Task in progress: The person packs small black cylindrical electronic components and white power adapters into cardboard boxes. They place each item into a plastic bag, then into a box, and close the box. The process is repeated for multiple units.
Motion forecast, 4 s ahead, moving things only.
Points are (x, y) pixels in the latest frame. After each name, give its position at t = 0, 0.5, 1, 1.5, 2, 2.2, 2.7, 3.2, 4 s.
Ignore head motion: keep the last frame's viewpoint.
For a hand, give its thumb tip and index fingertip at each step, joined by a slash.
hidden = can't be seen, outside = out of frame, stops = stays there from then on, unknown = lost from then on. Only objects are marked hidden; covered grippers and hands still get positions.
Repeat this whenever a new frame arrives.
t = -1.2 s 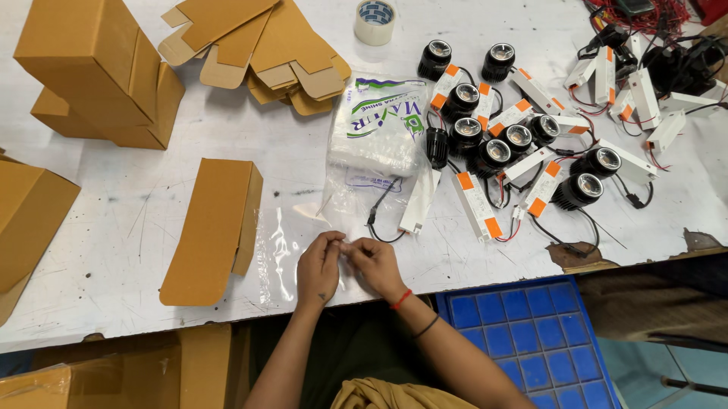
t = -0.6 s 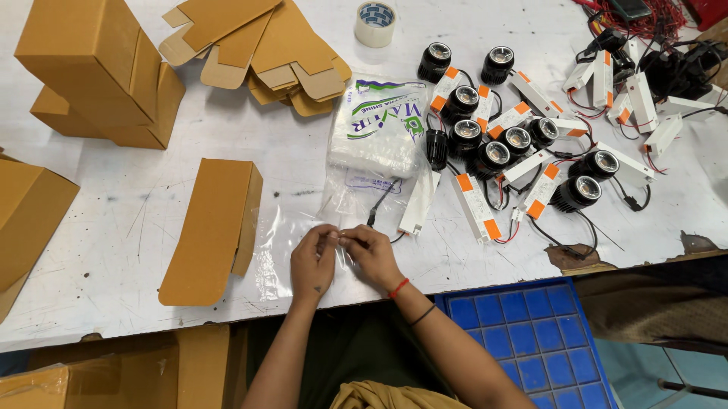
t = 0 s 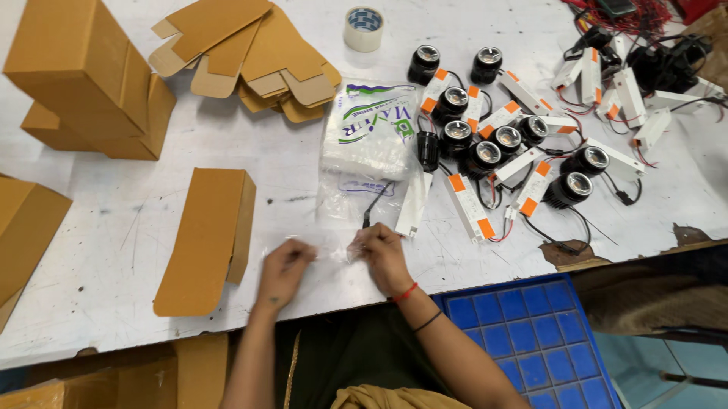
small clear plastic bag: (323, 259) (286, 248) (288, 235) (290, 239) (282, 259) (314, 296) (324, 261) (303, 283) (320, 315)
black cylindrical light with wired white adapter: (427, 151) (427, 151) (431, 143) (469, 160) (350, 265) (348, 269) (324, 265) (308, 282) (294, 297)
left hand: (315, 249)/(317, 249) (317, 255)/(318, 244) (314, 255)/(312, 239) (324, 256)/(323, 235) (328, 251)/(328, 244) (322, 254)/(321, 249) (336, 285)/(340, 269) (366, 289)/(370, 275) (325, 304)/(319, 287)
right hand: (356, 246)/(360, 247) (437, 193)/(438, 192) (419, 144)/(443, 142) (491, 168)/(458, 148) (365, 276)/(341, 252) (342, 289)/(352, 251) (337, 279)/(335, 246) (329, 303)/(323, 266) (316, 336)/(324, 290)

